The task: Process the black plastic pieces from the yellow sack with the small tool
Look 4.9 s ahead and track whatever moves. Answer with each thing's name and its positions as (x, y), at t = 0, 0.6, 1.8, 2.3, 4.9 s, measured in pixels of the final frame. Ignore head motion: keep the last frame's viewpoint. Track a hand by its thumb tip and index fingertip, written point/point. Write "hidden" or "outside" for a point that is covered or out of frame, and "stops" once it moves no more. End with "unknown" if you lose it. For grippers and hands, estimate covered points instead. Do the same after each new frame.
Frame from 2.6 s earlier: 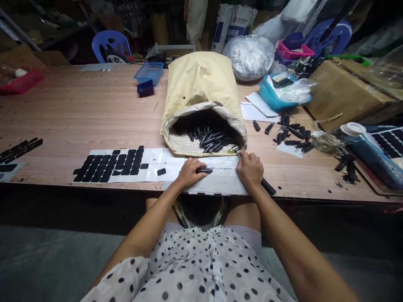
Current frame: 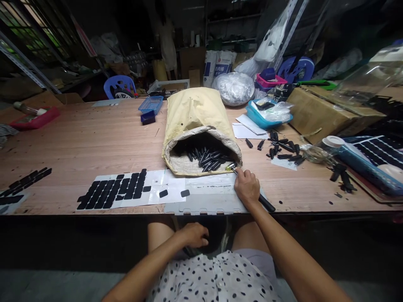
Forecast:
small mallet with yellow tip and black handle: (236, 171) (235, 170) (223, 186) (221, 190) (238, 173)
right hand: (238, 176)/(237, 170) (238, 176)/(236, 170) (228, 189)/(220, 180) (224, 198)/(216, 189) (241, 179)/(239, 172)

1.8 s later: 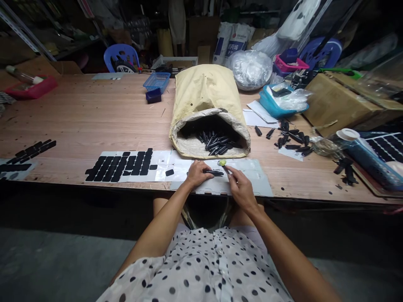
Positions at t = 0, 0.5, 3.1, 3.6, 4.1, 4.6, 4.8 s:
small mallet with yellow tip and black handle: (227, 170) (224, 174) (241, 160) (239, 157) (238, 159) (238, 157) (240, 156)
black plastic piece: hidden hidden hidden hidden hidden (191, 139) (198, 156)
right hand: (231, 173)/(224, 165) (227, 181)/(220, 172) (244, 165)/(242, 158) (241, 164)/(240, 157) (239, 167)/(239, 159) (238, 164)/(238, 156) (240, 163)/(240, 155)

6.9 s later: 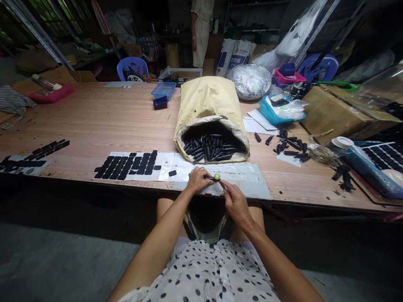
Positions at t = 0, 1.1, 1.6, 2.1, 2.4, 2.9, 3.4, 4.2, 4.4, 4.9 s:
small mallet with yellow tip and black handle: (222, 184) (242, 166) (242, 165) (240, 166) (242, 166) (224, 178) (224, 179) (247, 167) stops
black plastic piece: hidden hidden hidden (195, 157) (209, 177) (213, 178) (214, 177) (216, 178) (224, 207) hidden
right hand: (226, 189)/(218, 180) (243, 171)/(242, 164) (243, 172)/(242, 164) (243, 171)/(241, 164) (245, 171)/(242, 164) (228, 182)/(221, 174) (227, 186)/(219, 178) (248, 171)/(247, 166) stops

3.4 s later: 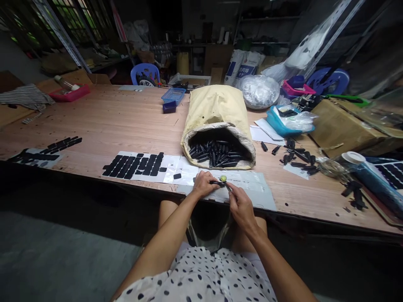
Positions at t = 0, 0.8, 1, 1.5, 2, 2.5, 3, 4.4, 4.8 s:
small mallet with yellow tip and black handle: (228, 186) (251, 175) (251, 176) (251, 176) (248, 175) (248, 175) (242, 179) (247, 174) (248, 173)
black plastic piece: (217, 183) (219, 184) (226, 214) hidden hidden hidden hidden hidden hidden
black plastic piece: hidden hidden hidden hidden hidden (216, 182) (218, 181) (225, 216) hidden
left hand: (219, 186)/(219, 183) (221, 189)/(219, 185) (226, 217)/(224, 212) (207, 228)/(209, 221) (192, 156)/(195, 155) (213, 183)/(215, 180) (215, 184)/(215, 181) (219, 213)/(219, 210) (209, 229)/(210, 222)
right hand: (230, 193)/(223, 184) (253, 179)/(251, 174) (252, 180)/(251, 174) (252, 180)/(251, 174) (250, 180)/(249, 174) (250, 180)/(249, 174) (243, 184)/(238, 177) (249, 179)/(248, 173) (249, 179)/(249, 173)

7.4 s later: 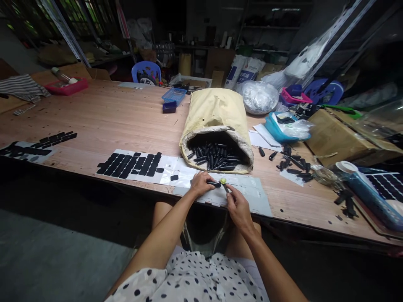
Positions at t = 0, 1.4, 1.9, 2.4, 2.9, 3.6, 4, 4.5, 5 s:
small mallet with yellow tip and black handle: (227, 189) (245, 176) (245, 177) (245, 177) (249, 178) (220, 189) (232, 185) (244, 176) (243, 176)
right hand: (230, 192)/(225, 184) (247, 182)/(247, 176) (246, 183)/(246, 176) (246, 182)/(247, 175) (247, 182)/(245, 175) (222, 193)/(216, 184) (233, 191)/(229, 182) (246, 180)/(243, 174) (244, 180)/(244, 174)

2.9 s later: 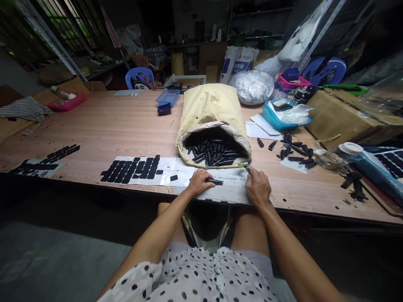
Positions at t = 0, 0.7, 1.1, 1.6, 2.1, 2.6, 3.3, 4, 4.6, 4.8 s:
small mallet with yellow tip and black handle: (249, 171) (220, 184) (232, 180) (244, 169) (243, 169) (242, 168) (242, 169) (224, 183) (225, 185) (241, 175)
left hand: (213, 184)/(213, 180) (215, 183)/(214, 181) (214, 183)/(214, 180) (213, 182)/(212, 180) (207, 223)/(208, 220) (211, 182)/(212, 184) (211, 182)/(212, 178) (214, 184)/(214, 181) stops
right hand: (248, 175)/(245, 168) (223, 189)/(216, 180) (234, 185)/(229, 177) (246, 173)/(244, 167) (245, 173)/(245, 168) (244, 173)/(244, 168) (244, 173)/(244, 167) (227, 186)/(220, 178) (228, 189)/(222, 180) (241, 180)/(236, 172)

